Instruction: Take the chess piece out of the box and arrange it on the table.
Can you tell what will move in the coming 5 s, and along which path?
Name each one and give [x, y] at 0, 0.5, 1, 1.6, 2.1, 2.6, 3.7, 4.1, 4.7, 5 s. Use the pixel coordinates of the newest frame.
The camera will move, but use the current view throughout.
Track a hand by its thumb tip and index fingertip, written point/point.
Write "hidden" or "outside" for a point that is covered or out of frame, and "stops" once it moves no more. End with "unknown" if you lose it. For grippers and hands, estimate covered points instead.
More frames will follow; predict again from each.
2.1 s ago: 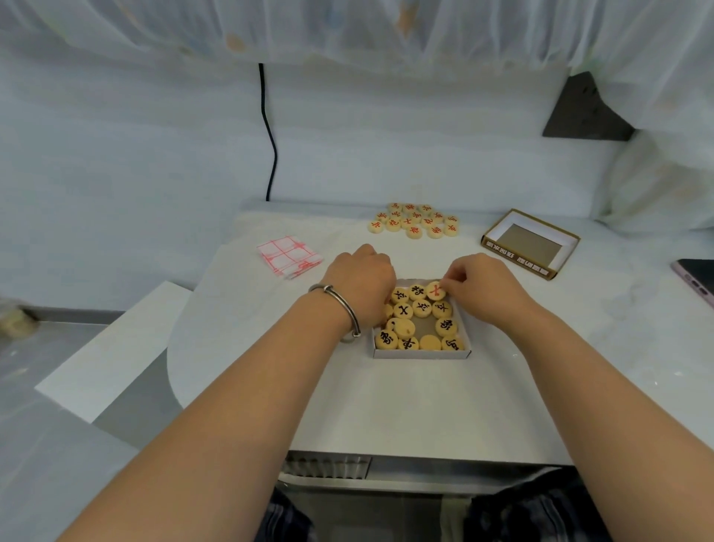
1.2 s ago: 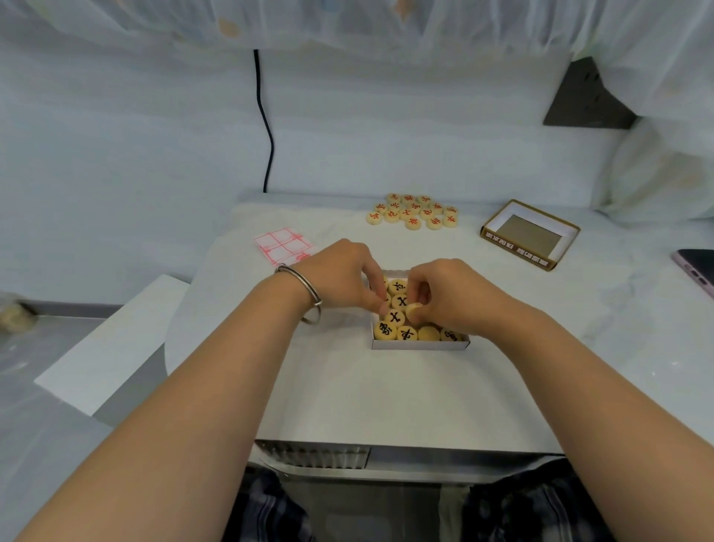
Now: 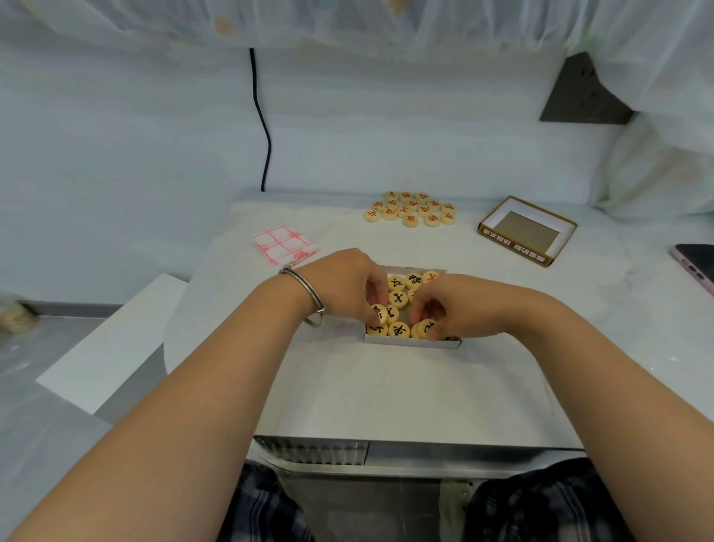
left hand: [384, 317]/[387, 301] [383, 328]/[385, 309] [382, 313]/[388, 297] [383, 317]/[387, 295] [389, 306]/[395, 291] [401, 314]/[414, 297] [404, 304]/[409, 287] [402, 235]/[395, 228] [378, 224]/[372, 218] [384, 220]/[377, 210]
right hand: [421, 332]/[407, 322] [417, 307]/[406, 301] [420, 291]/[418, 282] [406, 319]/[393, 306] [450, 312]/[431, 317] [430, 313]/[423, 308] [416, 306]/[424, 297] [436, 234]/[464, 239] [437, 234]/[458, 230] [428, 223]/[454, 223]

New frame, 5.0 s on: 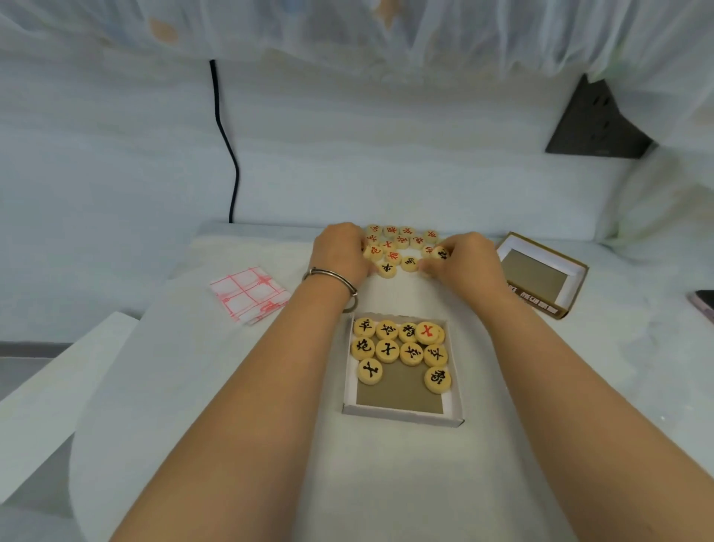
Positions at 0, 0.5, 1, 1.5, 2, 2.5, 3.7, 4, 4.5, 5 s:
black-marked wooden chess piece: [369, 371] [369, 371] [369, 371] [369, 371] [369, 372] [364, 353] hidden hidden hidden hidden
black-marked wooden chess piece: [437, 379] [437, 379] [437, 379] [437, 379] [437, 379] [437, 379] [429, 346] [426, 349] hidden hidden
left hand: [371, 261]/[362, 248] [355, 253]/[362, 243] [391, 271]/[395, 274] [380, 311]/[389, 299] [381, 381]/[366, 350] [367, 353]/[369, 335] [387, 358]/[386, 330] [392, 360]/[385, 334] [389, 369]/[369, 361] [389, 372]/[385, 349]
right hand: [422, 265]/[452, 268] [449, 265]/[450, 247] [435, 268]/[416, 265] [451, 291]/[435, 293] [414, 332]/[417, 315] [429, 347]/[430, 334] [430, 349]/[422, 338] [426, 365]/[434, 355] [437, 354]/[450, 367] [407, 338]/[421, 354]

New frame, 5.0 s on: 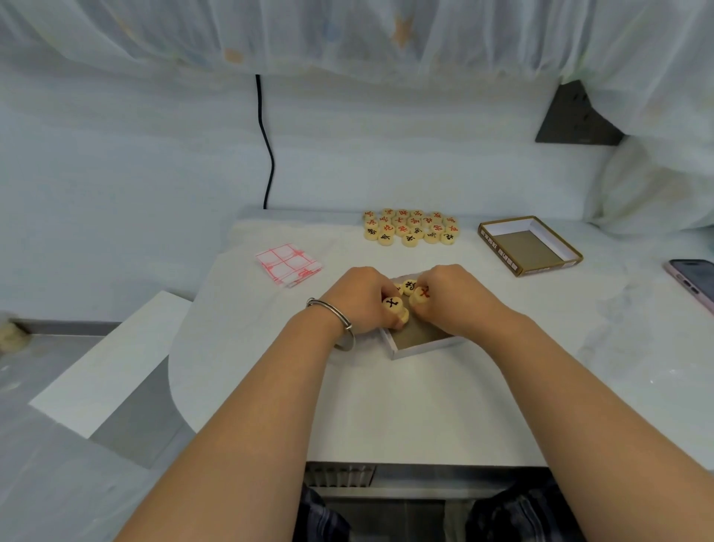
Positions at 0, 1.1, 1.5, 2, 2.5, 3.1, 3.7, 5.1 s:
red-marked wooden chess piece: hidden hidden hidden hidden [446, 240] [456, 246] [453, 244] [464, 244]
black-marked wooden chess piece: [393, 305] [382, 247] [397, 249] [397, 249] [397, 249] [397, 249] hidden hidden
black-marked wooden chess piece: [421, 296] [429, 245] [413, 240] [413, 240] [413, 240] [413, 240] hidden hidden
black-marked wooden chess piece: [378, 292] [378, 292] [378, 292] [378, 292] [378, 292] [378, 292] [378, 292] [386, 306]
black-marked wooden chess piece: hidden [429, 286] [429, 286] [429, 286] [429, 286] [429, 286] [429, 286] [437, 307]
left hand: [404, 318]/[400, 303] [389, 258]/[381, 260] [377, 247]/[366, 246] [371, 246]/[363, 250] [366, 241]/[369, 241] [368, 228]/[374, 224] [403, 243]/[407, 253] [376, 295]/[381, 290]
right hand: [418, 294]/[430, 305] [430, 255]/[441, 257] [435, 251]/[448, 251] [436, 254]/[457, 248] [427, 254]/[443, 246] [447, 253]/[456, 243] [467, 255]/[461, 254] [441, 313]/[446, 302]

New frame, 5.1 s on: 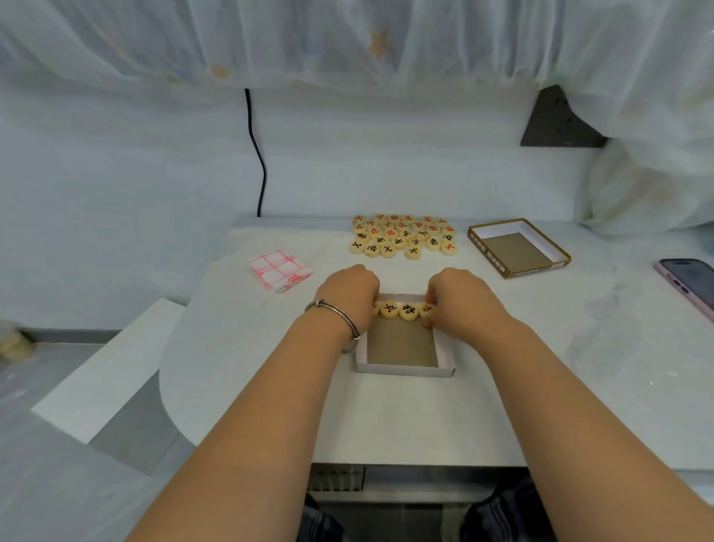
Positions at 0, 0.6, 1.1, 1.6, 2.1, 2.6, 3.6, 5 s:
black-marked wooden chess piece: [389, 310] [389, 310] [396, 311] [396, 317] [374, 270] [402, 263] hidden hidden
black-marked wooden chess piece: [408, 311] [411, 319] [430, 310] [423, 320] [439, 269] [452, 262] hidden hidden
left hand: [363, 299]/[369, 294] [384, 316]/[383, 297] [399, 303]/[404, 292] [402, 309]/[403, 304] [368, 271]/[369, 265] [392, 262]/[396, 251] [372, 260]/[381, 259] [427, 273]/[428, 256]
right hand: [428, 316]/[433, 305] [406, 324]/[404, 310] [424, 316]/[424, 311] [418, 327]/[411, 315] [445, 273]/[443, 276] [447, 264]/[446, 268] [413, 263]/[427, 281] [478, 265]/[486, 250]

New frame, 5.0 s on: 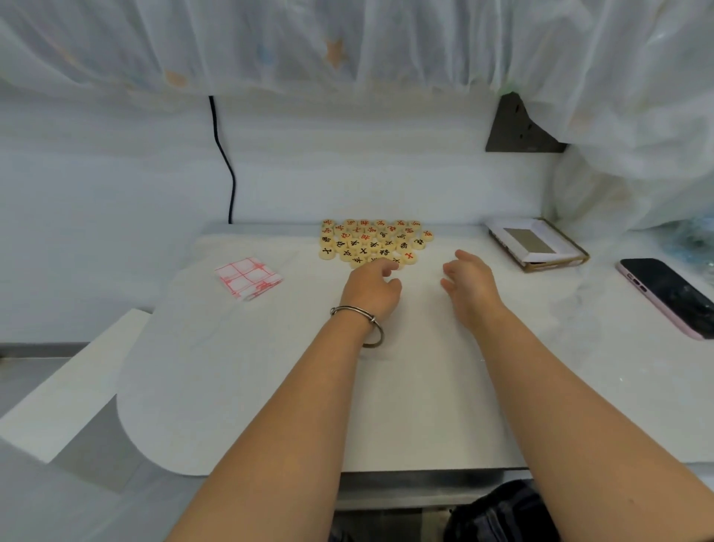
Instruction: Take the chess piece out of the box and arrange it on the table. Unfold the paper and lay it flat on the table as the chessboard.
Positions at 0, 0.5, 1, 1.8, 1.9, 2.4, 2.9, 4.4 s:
red-grid paper chessboard: [249, 278] [241, 276] [279, 287] [294, 268] [297, 269] [307, 278] [311, 298] [313, 326]
bunch of round wooden chess pieces: [374, 241] [374, 241] [374, 241] [400, 238] [409, 239] [399, 247] stops
left hand: [395, 278]/[397, 260] [290, 287]/[287, 262] [276, 301]/[287, 281] [290, 271]/[296, 267] [292, 272]/[299, 268] [296, 288]/[298, 283] [268, 316]/[294, 286] [274, 306]/[262, 288]
right hand: [446, 268]/[455, 254] [373, 278]/[358, 264] [353, 279]/[340, 261] [335, 236]/[336, 233] [345, 236]/[344, 232] [340, 250]/[340, 241] [360, 293]/[357, 277] [347, 275]/[323, 264]

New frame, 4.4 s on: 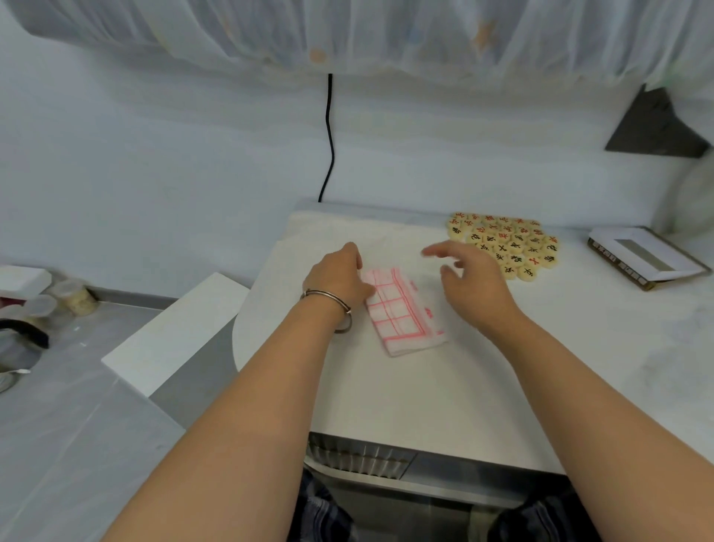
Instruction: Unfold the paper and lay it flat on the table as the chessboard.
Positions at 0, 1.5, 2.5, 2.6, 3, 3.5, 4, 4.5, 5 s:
red-grid paper chessboard: [402, 311] [403, 310] [398, 284] [397, 281] [398, 291] [428, 273] [400, 292] [399, 328] [404, 339]
left hand: [369, 285]/[358, 267] [375, 273]/[363, 283] [373, 295]/[382, 275] [371, 296]/[380, 275] [375, 291]/[369, 287] [382, 280]/[381, 279] [328, 257]/[356, 249] [378, 319]/[376, 276] [380, 300]/[379, 266]
right hand: [450, 265]/[425, 250] [454, 249]/[446, 247] [412, 318]/[407, 299] [414, 311]/[415, 309] [418, 281]/[420, 286] [472, 268]/[464, 260] [393, 314]/[388, 283] [415, 289]/[425, 266] [414, 300]/[427, 288]

